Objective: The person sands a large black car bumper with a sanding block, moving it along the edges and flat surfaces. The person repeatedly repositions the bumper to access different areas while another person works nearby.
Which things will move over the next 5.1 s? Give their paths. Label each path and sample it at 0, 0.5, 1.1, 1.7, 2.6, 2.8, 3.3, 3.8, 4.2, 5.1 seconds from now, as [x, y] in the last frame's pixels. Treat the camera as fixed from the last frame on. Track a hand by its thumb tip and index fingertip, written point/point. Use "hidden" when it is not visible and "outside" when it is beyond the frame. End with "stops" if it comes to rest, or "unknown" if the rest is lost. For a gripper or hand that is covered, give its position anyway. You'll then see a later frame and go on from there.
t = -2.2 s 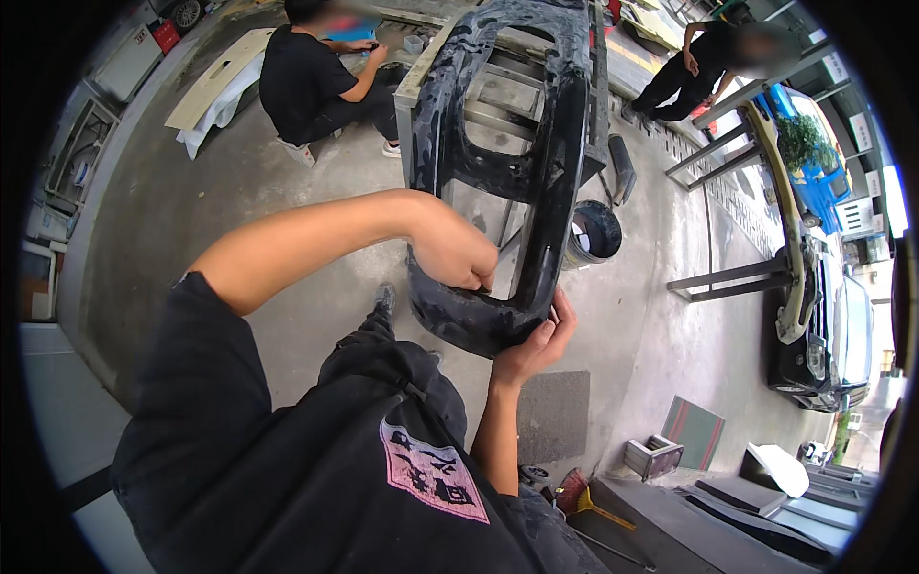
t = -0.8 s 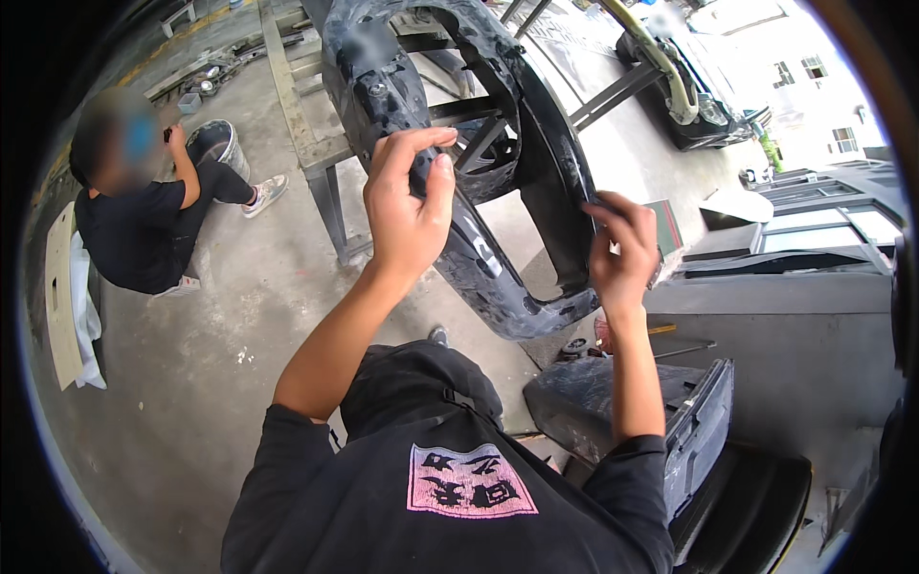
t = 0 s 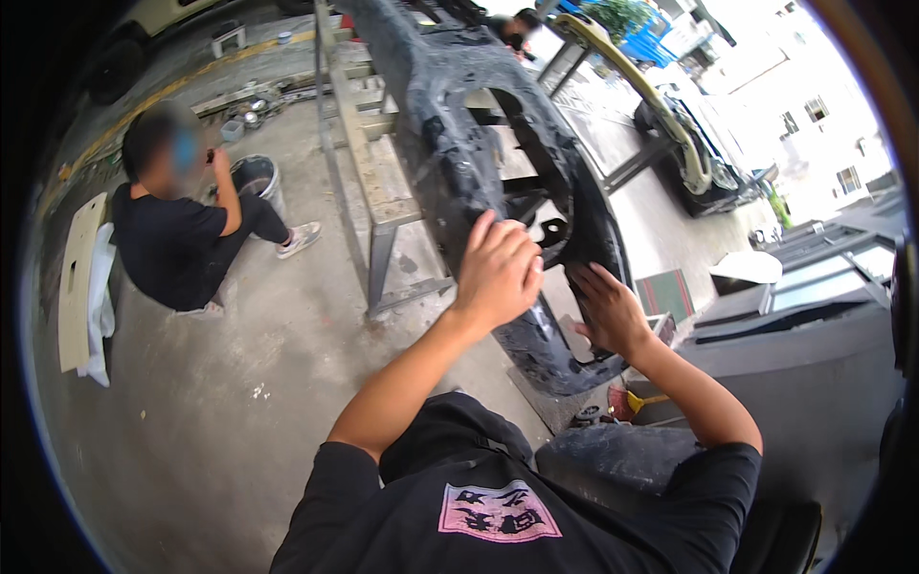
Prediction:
large black car bumper: [495, 179] [488, 157] [500, 183] [526, 210] [531, 221] [539, 242] [549, 246] [548, 244] [561, 240] [548, 251]
black and yellow sanding block: hidden hidden hidden hidden hidden hidden [600, 269] [590, 249] hidden hidden
left hand: [536, 262]/[536, 254] [546, 268]/[535, 257] [549, 275]/[537, 262] [540, 272]/[534, 259] [535, 275]/[532, 265] [541, 277]/[536, 266] [536, 272]/[533, 263] [533, 266]/[529, 256] [539, 264]/[531, 254] [532, 269]/[530, 256]
right hand: [569, 328]/[583, 283] [579, 342]/[606, 364] [607, 309]/[571, 325] [579, 333]/[554, 313] [556, 312]/[537, 300] [592, 335]/[569, 313] [592, 293]/[611, 271] [574, 288]/[593, 256] [575, 336]/[589, 289] [596, 297]/[548, 293]

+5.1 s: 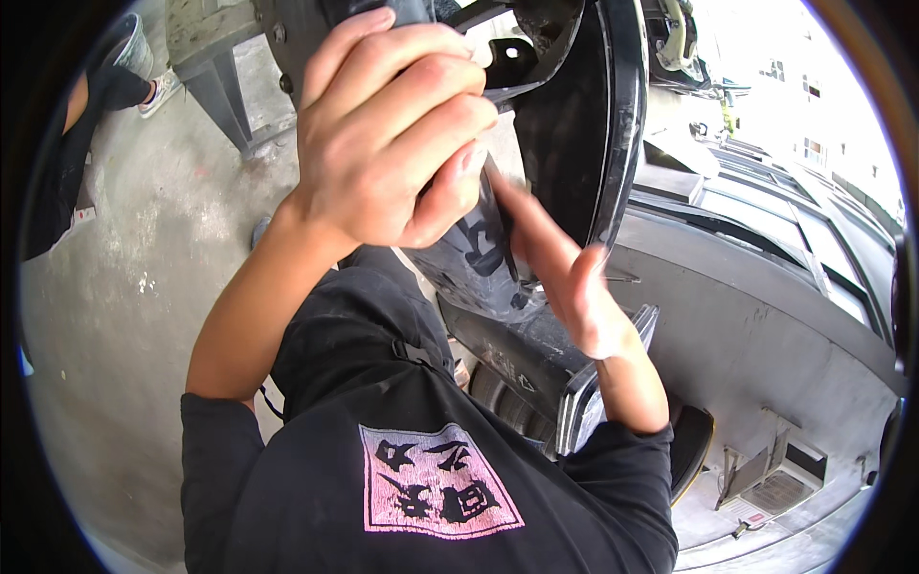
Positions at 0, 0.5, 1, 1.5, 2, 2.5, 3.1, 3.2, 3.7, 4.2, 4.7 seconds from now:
large black car bumper: [517, 103] [520, 97] [521, 83] [525, 52] [536, 88] outside outside outside outside outside outside
black and yellow sanding block: hidden hidden [532, 261] [532, 250] [570, 240] [565, 275] [576, 105] [576, 84] [562, 50] [556, 77] [543, 61]
left hand: [483, 144]/[481, 110] [459, 184]/[488, 93] [417, 191]/[454, 90] [394, 192]/[429, 86] [399, 162]/[402, 88] [513, 230]/[562, 230] [529, 67]/[546, 66] [528, 43]/[548, 44] [533, 13]/[571, 31] [530, 29]/[552, 35] [526, 11]/[570, 46]
right hand: [614, 249]/[495, 174] [544, 291]/[490, 145] [522, 309]/[496, 192] [514, 269]/[488, 187] [556, 269]/[554, 211] [528, 260]/[571, 239] [558, 134]/[575, 133] [554, 116]/[570, 115] [549, 87]/[576, 70] [552, 133]/[593, 101] [537, 157]/[642, 130]

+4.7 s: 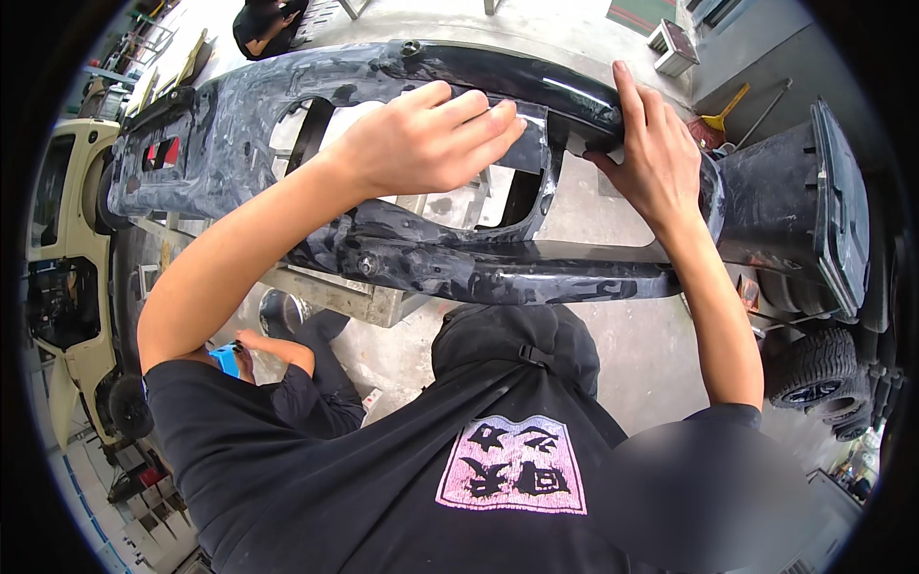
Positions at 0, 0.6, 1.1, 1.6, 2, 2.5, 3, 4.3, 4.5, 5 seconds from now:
large black car bumper: [395, 208] [393, 206] [414, 200] [463, 215] [529, 212] [567, 219] [611, 227] [633, 240] stops
black and yellow sanding block: [517, 146] [502, 137] [522, 145] [565, 159] [584, 152] [615, 178] [626, 183] [664, 204] stops
left hand: [468, 136]/[511, 118] [453, 124]/[505, 106] [482, 119]/[545, 109] [527, 122]/[586, 119] [561, 128]/[600, 121] [590, 149]/[640, 149] [596, 154]/[651, 157] [640, 177]/[681, 180] stops
right hand: [602, 153]/[614, 67] [603, 157]/[600, 77] [609, 155]/[602, 81] [688, 179]/[701, 141] [696, 183]/[705, 152] [709, 179]/[706, 154] [713, 178]/[706, 154] [731, 185]/[709, 158] stops

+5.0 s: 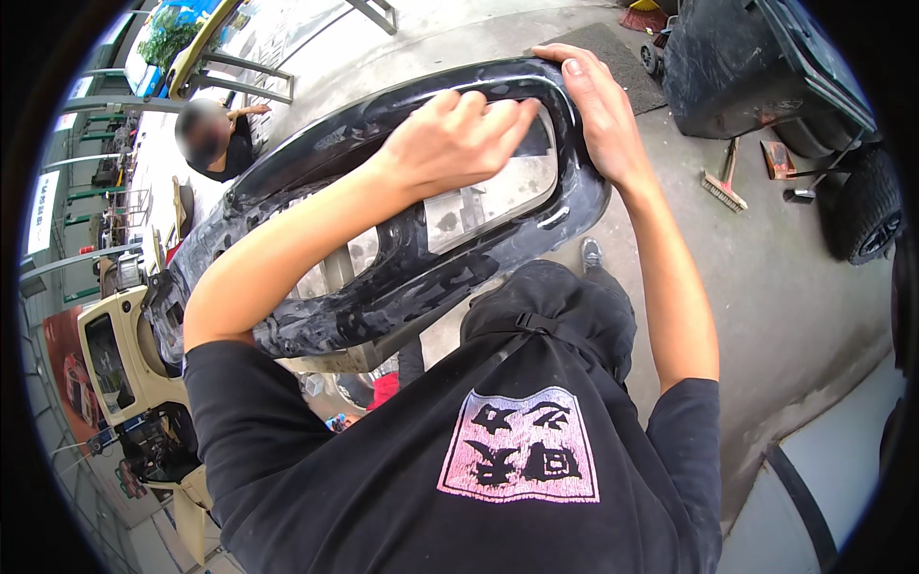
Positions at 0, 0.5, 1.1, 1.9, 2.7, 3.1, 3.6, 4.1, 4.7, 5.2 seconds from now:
large black car bumper: [395, 237] [398, 237] [389, 243] [380, 250] [379, 257] [388, 240] [398, 235] [399, 234] [391, 203] [395, 213]
black and yellow sanding block: [528, 138] [506, 142] [447, 156] [340, 194] [422, 160] [430, 158] [491, 146] [524, 136] [512, 178] [530, 175]
left hand: [484, 129]/[526, 99] [466, 132]/[509, 101] [403, 152]/[446, 111] [319, 176]/[350, 143] [368, 155]/[412, 120] [390, 146]/[434, 115] [448, 128]/[493, 102] [500, 125]/[521, 98] [512, 194]/[510, 186] [548, 190]/[531, 199]
right hand: [566, 62]/[542, 53] [556, 69]/[544, 52] [556, 72]/[545, 53] [570, 70]/[555, 48] [581, 64]/[555, 49] [577, 68]/[551, 51] [563, 116]/[570, 44] [554, 123]/[573, 42] [573, 131]/[585, 60] [571, 133]/[583, 63]

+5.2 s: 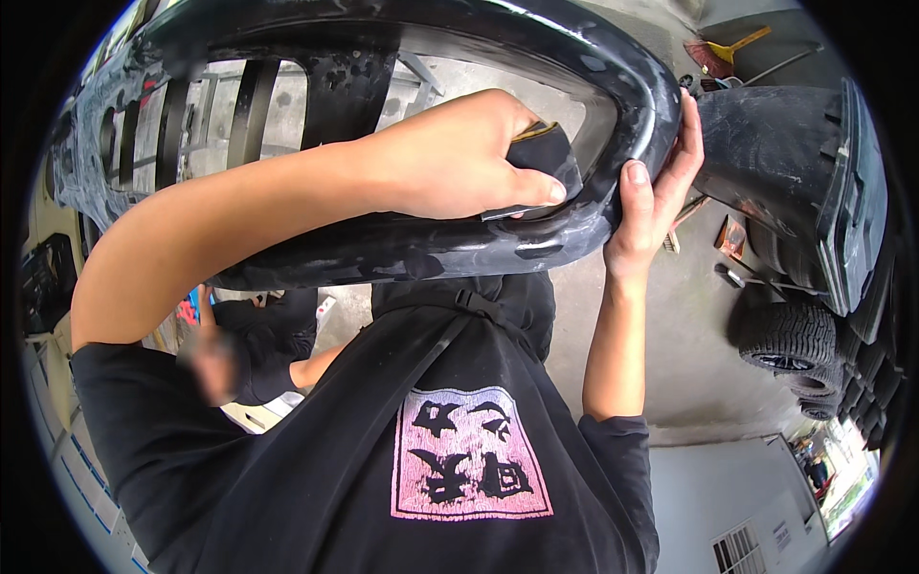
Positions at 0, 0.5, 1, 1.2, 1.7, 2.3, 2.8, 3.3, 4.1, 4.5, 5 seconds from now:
large black car bumper: [345, 115] [346, 111] [349, 99] [347, 104] [346, 80] [338, 150] [333, 170] [323, 167] [351, 102] [360, 125] [369, 137]
black and yellow sanding block: [541, 161] [564, 134] [586, 106] [556, 145] [544, 154] [493, 156] [461, 160] [494, 160] [552, 138] [545, 94] [562, 94]
left hand: [552, 193]/[524, 185] [588, 163]/[571, 148] [619, 125]/[606, 131] [586, 170]/[561, 170] [545, 195]/[525, 169] [480, 203]/[467, 166] [447, 206]/[438, 168] [471, 207]/[470, 162] [579, 171]/[556, 160] [589, 96]/[569, 88] [604, 97]/[581, 88]
right hand: [627, 159]/[688, 97] [632, 159]/[685, 97] [639, 152]/[690, 95] [640, 156]/[689, 95] [642, 156]/[689, 96] [645, 156]/[692, 99] [650, 158]/[691, 97] [657, 158]/[694, 97] [660, 152]/[685, 95] [650, 154]/[676, 93] [638, 154]/[678, 90]

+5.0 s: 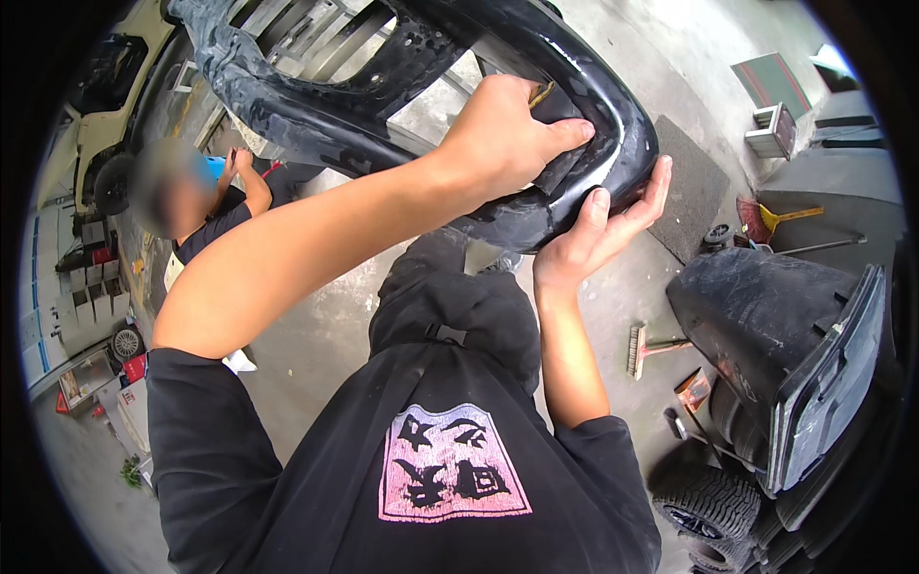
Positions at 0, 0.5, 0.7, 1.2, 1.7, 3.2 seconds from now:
large black car bumper: [402, 86] [398, 76] [399, 79] [413, 80] [395, 73] [402, 66]
black and yellow sanding block: [557, 122] [556, 118] [557, 114] [561, 127] [506, 210] hidden
left hand: [588, 133]/[577, 127] [588, 135]/[583, 121] [590, 138]/[583, 126] [582, 159]/[574, 143] [463, 209]/[495, 193] [416, 166]/[402, 168]
right hand: [598, 189]/[664, 159] [597, 186]/[663, 158] [601, 187]/[665, 159] [605, 191]/[670, 167] [604, 194]/[667, 167] [620, 193]/[674, 167]

